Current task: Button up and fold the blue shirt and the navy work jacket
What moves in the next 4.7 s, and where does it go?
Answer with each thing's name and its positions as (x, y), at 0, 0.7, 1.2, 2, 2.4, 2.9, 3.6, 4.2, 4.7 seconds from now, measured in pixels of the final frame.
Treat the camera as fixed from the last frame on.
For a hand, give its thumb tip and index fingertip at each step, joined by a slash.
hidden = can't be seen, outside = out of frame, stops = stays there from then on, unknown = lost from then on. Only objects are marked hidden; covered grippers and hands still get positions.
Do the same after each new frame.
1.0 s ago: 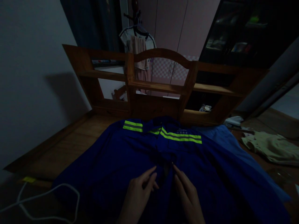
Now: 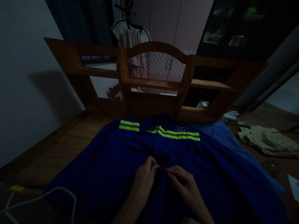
left hand: (156, 166)/(158, 168) (158, 172)/(161, 170) (158, 174)/(162, 171) (161, 173)/(159, 174) (160, 172)/(157, 175) (160, 174)/(155, 177) (158, 174)/(157, 171) (159, 174)/(157, 170) (161, 179)/(157, 172)
right hand: (171, 175)/(164, 171) (165, 174)/(164, 174) (166, 171)/(165, 173) (164, 175)/(164, 177) (163, 175)/(163, 177) (164, 175)/(163, 177) (164, 176)/(161, 178) (164, 172)/(164, 177) (163, 176)/(164, 180)

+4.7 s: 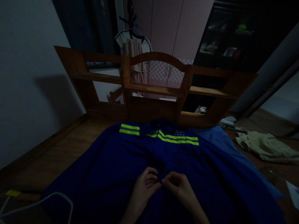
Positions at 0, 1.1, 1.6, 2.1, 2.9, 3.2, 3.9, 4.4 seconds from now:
navy work jacket with neon stripes: (159, 170) (158, 170) (157, 167) (160, 164) (160, 161) (159, 160) (160, 159) (160, 162)
left hand: (162, 183)/(158, 175) (103, 160)/(96, 155) unknown
right hand: (163, 180)/(164, 184) (215, 176)/(218, 180) (220, 166)/(218, 159) (208, 121)/(209, 118) (167, 166)/(165, 159) (165, 165)/(164, 158) (168, 162)/(165, 154) (177, 153)/(174, 151)

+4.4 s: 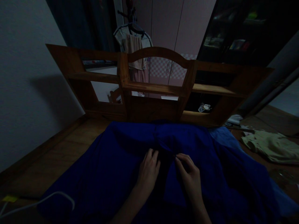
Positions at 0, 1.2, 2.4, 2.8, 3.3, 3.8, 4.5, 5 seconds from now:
left hand: (156, 160)/(159, 152) (154, 170)/(158, 167) (156, 168)/(155, 168) (155, 166)/(155, 165) (156, 166)/(155, 164) (156, 166)/(155, 164) (157, 169)/(155, 165) (158, 171)/(156, 168)
right hand: (178, 160)/(175, 158) (164, 171)/(162, 171) stops

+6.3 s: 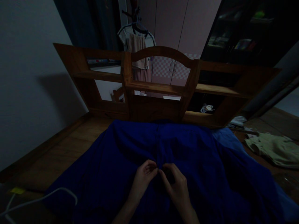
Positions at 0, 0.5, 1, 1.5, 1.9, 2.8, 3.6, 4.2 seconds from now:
right hand: (163, 172)/(163, 170) (164, 172)/(163, 169) (164, 173)/(162, 170) (164, 174)/(160, 168) (164, 173)/(160, 165) (165, 171)/(162, 167) (165, 173)/(160, 165) (165, 173)/(160, 164)

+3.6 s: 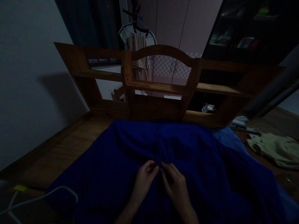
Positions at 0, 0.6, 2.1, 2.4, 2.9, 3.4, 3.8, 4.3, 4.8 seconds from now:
navy work jacket with neon stripes: (162, 166) (162, 167) (162, 167) (162, 166) (161, 166) (161, 166) (162, 166) (161, 169) (163, 178)
left hand: (159, 167)/(159, 166) (160, 167)/(160, 168) (160, 168)/(163, 167) (160, 168)/(163, 167) (160, 168)/(162, 167) (158, 165)/(161, 168) (160, 166)/(160, 172) (157, 164)/(157, 171) (155, 172)/(162, 167)
right hand: (165, 172)/(160, 164) (165, 173)/(160, 163) (163, 171)/(161, 164) (163, 171)/(161, 164) (163, 171)/(161, 164) (164, 170)/(161, 164) (164, 170)/(160, 165) (166, 172)/(161, 167) outside/(161, 205)

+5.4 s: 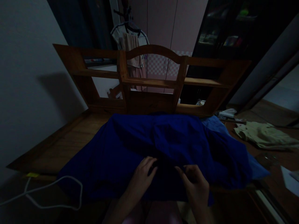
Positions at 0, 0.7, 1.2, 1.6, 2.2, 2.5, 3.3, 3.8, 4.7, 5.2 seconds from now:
navy work jacket with neon stripes: (158, 158) (155, 153) (156, 151) (156, 151) (156, 149) stops
left hand: (156, 167)/(159, 160) (157, 161)/(162, 159) (155, 161)/(165, 157) (162, 158)/(164, 154) (159, 155)/(157, 156) (165, 160)/(163, 160) (162, 164)/(165, 162) (161, 166)/(164, 162) (160, 156)/(159, 156) (159, 154)/(158, 154)
right hand: (178, 170)/(184, 172) (176, 159)/(176, 160) (170, 170)/(170, 169) (175, 158)/(178, 159) (177, 158)/(176, 158) (172, 159)/(170, 159) (169, 165)/(166, 162) (169, 162)/(167, 163) (166, 162)/(164, 163) (164, 161)/(164, 161)

